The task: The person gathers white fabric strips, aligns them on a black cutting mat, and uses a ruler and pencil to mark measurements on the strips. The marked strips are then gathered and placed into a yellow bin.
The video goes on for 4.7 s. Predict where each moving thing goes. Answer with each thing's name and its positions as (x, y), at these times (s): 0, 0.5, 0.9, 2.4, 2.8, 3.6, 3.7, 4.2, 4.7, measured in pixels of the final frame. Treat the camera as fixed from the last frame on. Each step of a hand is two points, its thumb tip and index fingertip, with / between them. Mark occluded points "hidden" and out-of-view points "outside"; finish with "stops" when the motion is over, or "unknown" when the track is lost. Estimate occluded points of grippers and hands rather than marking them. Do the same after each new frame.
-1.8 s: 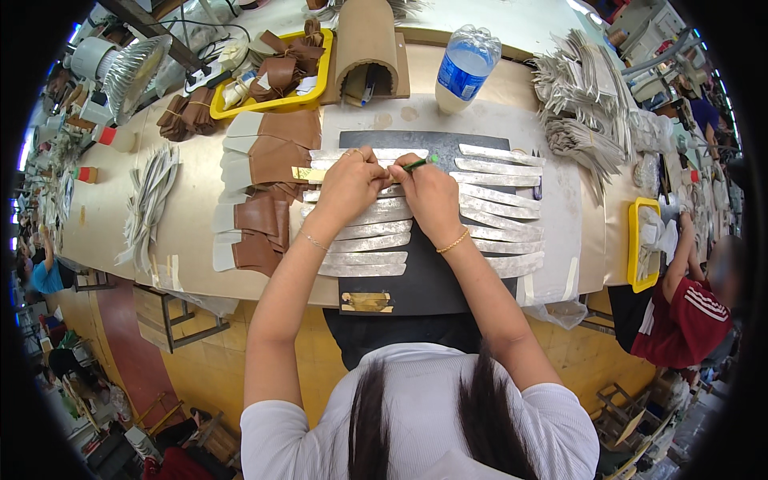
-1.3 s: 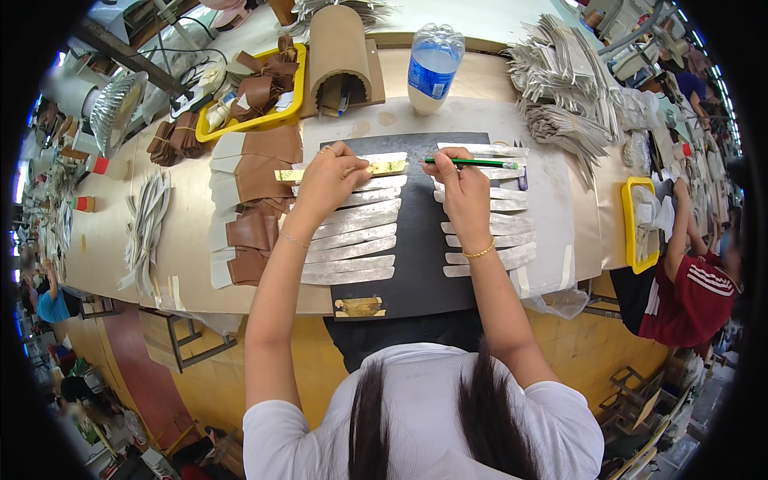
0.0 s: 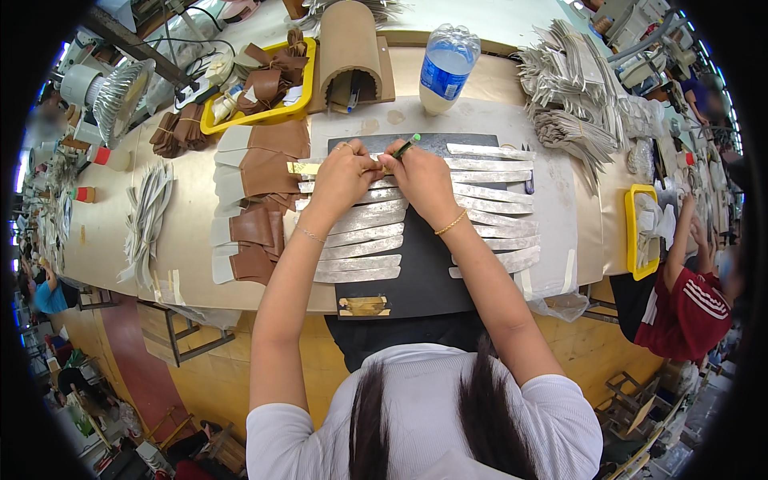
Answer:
green pencil: (406, 146) (447, 141) (474, 149) (381, 139) (457, 203) (521, 278) (512, 274) stops
yellow ruler: (342, 169) (349, 165) (351, 159) (332, 155) (339, 113) (510, 270) (504, 269) stops
left hand: (379, 174)/(378, 165) (375, 168)/(374, 157) (376, 163)/(375, 153) (369, 162)/(368, 155) (343, 143)/(349, 135) (442, 286)/(436, 266) (448, 287)/(442, 268) (452, 280)/(453, 262) (451, 278)/(455, 260)
right hand: (383, 156)/(392, 159) (409, 141)/(412, 146) (438, 141)/(434, 146) (372, 146)/(383, 145) (425, 183)/(434, 160) (501, 271)/(511, 266) (494, 271)/(505, 266) stops

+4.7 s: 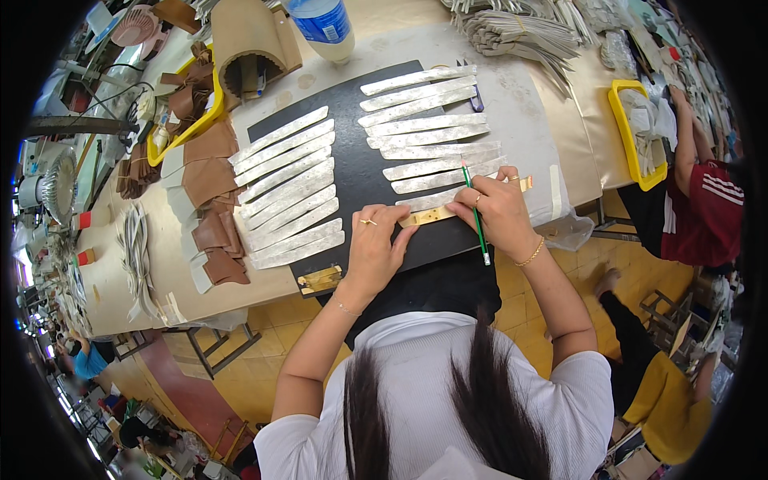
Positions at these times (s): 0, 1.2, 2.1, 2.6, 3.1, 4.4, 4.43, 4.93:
green pencil: (476, 214) (481, 207) (476, 231) (511, 224) (509, 225) (476, 222) (477, 215) (504, 214)
yellow ruler: (466, 205) (466, 206) (474, 204) (473, 201) (470, 191) (473, 196) (473, 196) (469, 172)
left hand: (413, 229)/(407, 209) (422, 225)/(422, 214) (425, 223)/(424, 214) (423, 222)/(420, 210) (420, 211)/(418, 198) (425, 211)/(422, 203) (424, 211)/(422, 204) (420, 191)/(417, 181)
right hand: (452, 206)/(466, 205) (468, 194)/(468, 177) (441, 219)/(447, 218) (464, 211)/(460, 204) (472, 208)/(463, 204) (442, 211)/(445, 209) (445, 210)/(446, 208) (469, 197)/(459, 192)

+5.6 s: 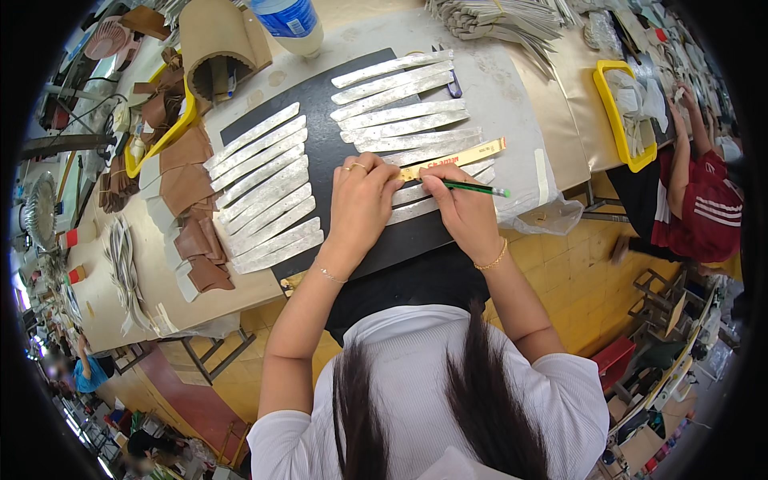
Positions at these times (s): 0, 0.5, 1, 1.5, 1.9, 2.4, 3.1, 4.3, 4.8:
green pencil: (466, 186) (448, 177) (506, 167) (500, 177) (481, 175) (434, 166) (489, 160) (432, 139) (485, 140)
yellow ruler: (449, 162) (450, 161) (442, 148) (441, 150) (440, 150) (440, 150) (437, 134) (439, 138) (425, 119)
left hand: (399, 182)/(395, 174) (400, 181)/(396, 176) (391, 169)/(386, 160) (388, 170)/(385, 159) (388, 169)/(383, 159) (391, 167)/(384, 163) (384, 150)/(381, 141) (387, 149)/(385, 144) (369, 133)/(366, 123)
right hand: (424, 179)/(425, 177) (412, 177)/(418, 178) (461, 150)/(454, 147) (458, 161)/(452, 157) (438, 162)/(434, 157) (401, 164)/(407, 164) (446, 142)/(439, 140) (397, 142)/(404, 144) (440, 125)/(433, 129)

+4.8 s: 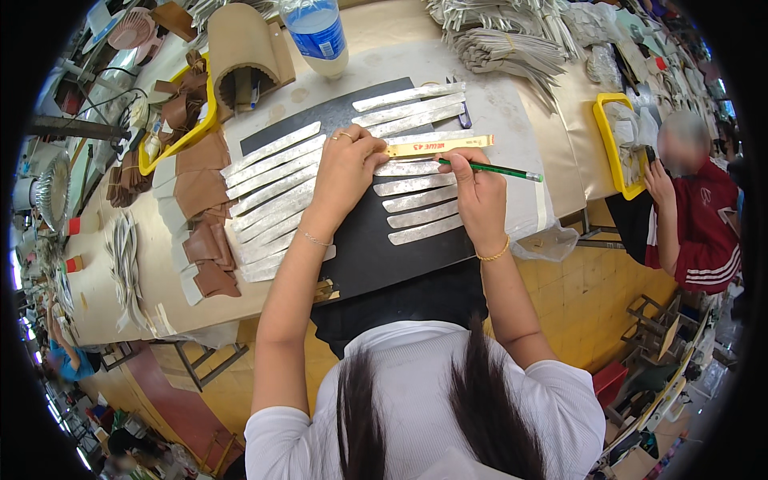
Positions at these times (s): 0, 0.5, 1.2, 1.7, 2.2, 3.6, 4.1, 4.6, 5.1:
green pencil: (492, 169) (488, 175) (455, 156) (425, 154) (483, 153) (425, 142) (476, 143) (461, 141) (418, 116)
yellow ruler: (437, 146) (434, 153) (436, 153) (437, 152) (435, 139) (434, 139) (427, 120) stops
left hand: (384, 156)/(382, 146) (385, 162)/(382, 154) (386, 163)/(383, 157) (387, 162)/(385, 158) (385, 154)/(382, 147) (386, 150)/(383, 146) (378, 138)/(374, 131) stops
right hand: (452, 154)/(445, 157) (451, 162)/(443, 164) (415, 152)/(415, 155) (396, 155)/(404, 157) (440, 136)/(434, 139) (396, 139)/(404, 144) (438, 130)/(432, 134) (421, 130)/(420, 135) (390, 124)/(395, 127)

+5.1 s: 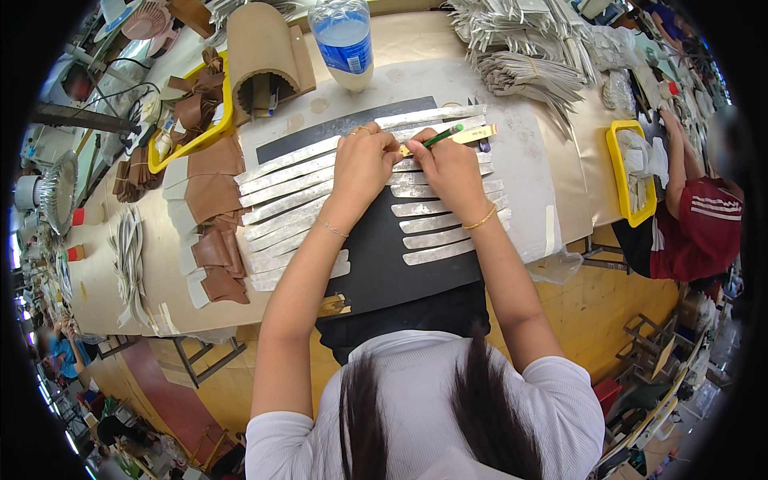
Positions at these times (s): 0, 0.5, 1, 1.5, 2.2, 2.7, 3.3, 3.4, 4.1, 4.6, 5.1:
green pencil: (438, 137) (480, 133) (498, 147) (485, 142) (439, 129) (487, 137) (482, 135) (472, 124) (440, 107) (474, 178) (536, 195)
yellow ruler: (445, 140) (447, 136) (448, 127) (446, 128) (447, 127) (447, 110) (447, 111) (446, 111) (446, 110) (489, 180) (526, 174)
left hand: (398, 156)/(392, 150) (397, 150)/(392, 144) (400, 140)/(395, 132) (398, 141)/(394, 134) (399, 139)/(395, 133) (398, 122)/(395, 116) (399, 124)/(395, 117) (399, 123)/(395, 116) (401, 122)/(395, 119) (421, 177)/(425, 158) (316, 269)/(304, 251)
right hand: (410, 143)/(414, 146) (444, 125)/(438, 131) (460, 135)/(454, 139) (447, 131)/(443, 137) (412, 130)/(416, 132) (450, 124)/(445, 126) (445, 123)/(441, 126) (436, 116)/(433, 120) (414, 112)/(418, 115) (468, 173)/(464, 165) (537, 186)/(528, 178)

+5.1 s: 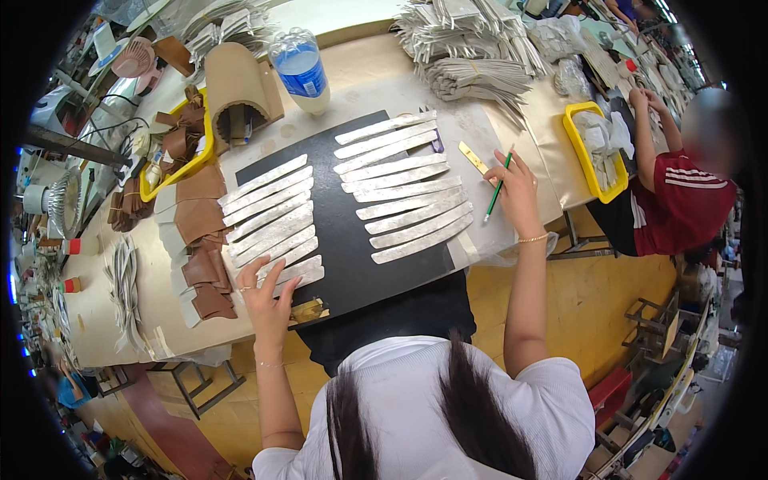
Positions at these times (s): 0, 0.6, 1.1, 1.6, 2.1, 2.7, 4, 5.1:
yellow ruler: (485, 169) (495, 182) stops
bunch of white fabric strips: (271, 222) (271, 222) (279, 273) (280, 260) (279, 259) (279, 254) (277, 219) (280, 193)
bunch of white fabric strips: (403, 186) (403, 186) (418, 231) (420, 242) (420, 234) (413, 206) (394, 169) (393, 149)
left hand: (296, 280)/(283, 262) (305, 286)/(297, 278) (304, 276)/(295, 273) (300, 265)/(291, 256) (301, 262)/(293, 254) (301, 255)/(287, 248) (299, 221)/(290, 204) (297, 208)/(287, 189)
right hand: (499, 180)/(489, 174) (422, 250)/(422, 237) (419, 240)/(418, 228) (415, 249)/(415, 241) (406, 244)/(406, 235) (401, 217)/(400, 204) (387, 186)/(382, 169) (375, 170)/(369, 151)

